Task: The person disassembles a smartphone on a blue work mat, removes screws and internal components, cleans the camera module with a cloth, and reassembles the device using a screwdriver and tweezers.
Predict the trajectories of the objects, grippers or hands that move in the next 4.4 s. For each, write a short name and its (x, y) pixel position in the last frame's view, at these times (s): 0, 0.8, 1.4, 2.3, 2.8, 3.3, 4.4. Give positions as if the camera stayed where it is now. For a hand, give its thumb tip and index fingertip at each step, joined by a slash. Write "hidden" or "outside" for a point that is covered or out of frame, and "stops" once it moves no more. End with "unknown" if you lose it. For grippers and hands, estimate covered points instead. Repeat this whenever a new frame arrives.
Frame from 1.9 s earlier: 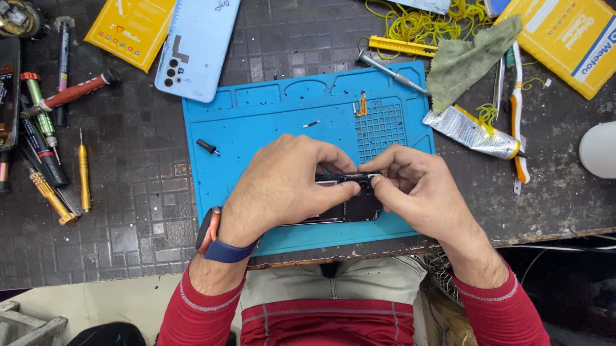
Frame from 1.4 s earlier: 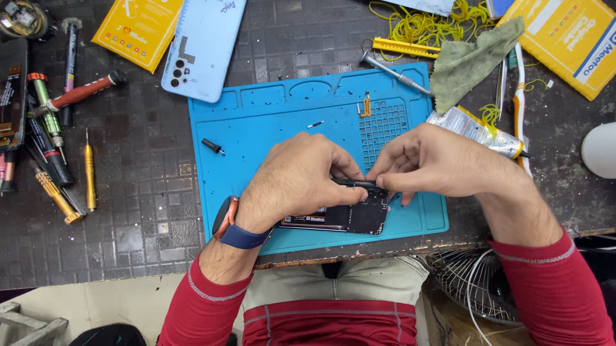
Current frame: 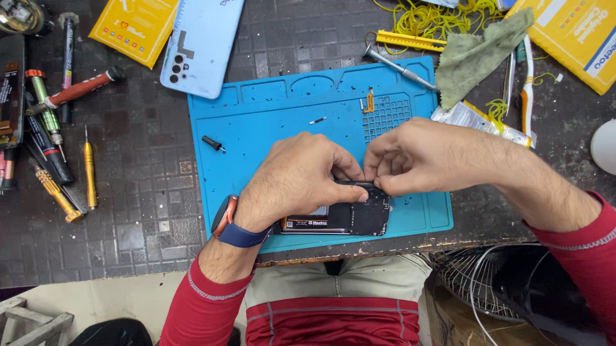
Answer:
black opened smartphone body: (333, 209) (349, 201) (366, 114) (362, 123) (363, 124) (365, 123) (353, 113)
left hand: (362, 200)/(355, 179) (351, 139)/(333, 127) (374, 161)/(370, 124) (376, 170)/(364, 129) (377, 172)/(366, 128) (379, 172)/(366, 125) (377, 175)/(355, 112)
right hand: (379, 187)/(369, 180) (387, 198)/(375, 187) (382, 181)/(387, 169) (394, 167)/(389, 161) (390, 170)/(389, 163) (390, 169)/(391, 162) (386, 175)/(388, 163)

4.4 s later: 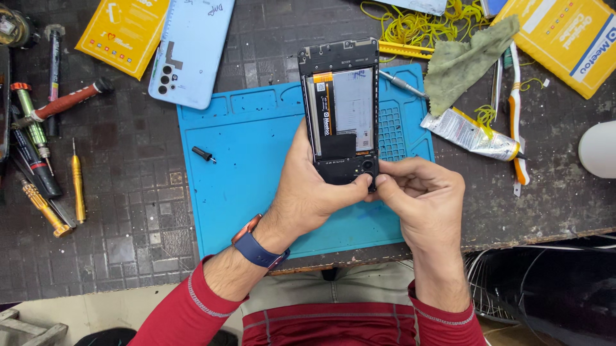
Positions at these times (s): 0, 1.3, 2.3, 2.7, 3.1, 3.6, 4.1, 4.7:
black opened smartphone body: (344, 115) (350, 125) (335, 159) (330, 167) (309, 156) (300, 209) (315, 204) (305, 212)
left hand: (368, 178)/(345, 115) (358, 168)/(346, 112) (313, 127)/(308, 98) (317, 133)/(321, 101) (299, 132)/(287, 89) (319, 200)/(341, 145) (332, 207)/(362, 170) (342, 208)/(350, 173)
right hand: (378, 177)/(380, 165) (397, 173)/(388, 169) (366, 203)/(378, 155) (347, 215)/(363, 160) (455, 168)/(459, 149) (443, 170)/(462, 155) (439, 168)/(454, 156) (427, 169)/(439, 159)

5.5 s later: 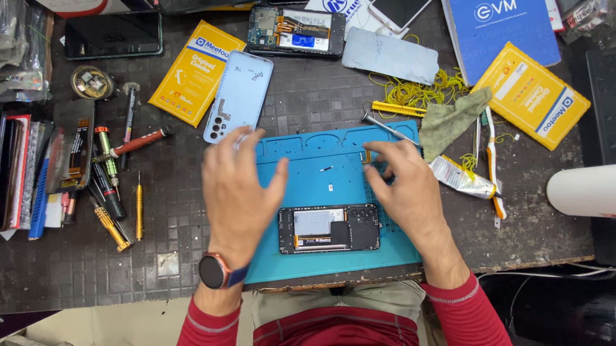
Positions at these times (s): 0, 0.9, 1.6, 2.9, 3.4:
light blue phone back cover with camera holes: (239, 98) (242, 99) (257, 104) (261, 107) (261, 107)
left hand: (284, 165)/(259, 133) (251, 145)/(205, 108) (257, 149)/(217, 111) (328, 220)/(317, 197) (326, 221)/(316, 198)
right hand: (368, 168)/(368, 148) (387, 162)/(394, 159) (374, 191)/(366, 179) (362, 231)/(349, 218) (359, 227)/(356, 215)

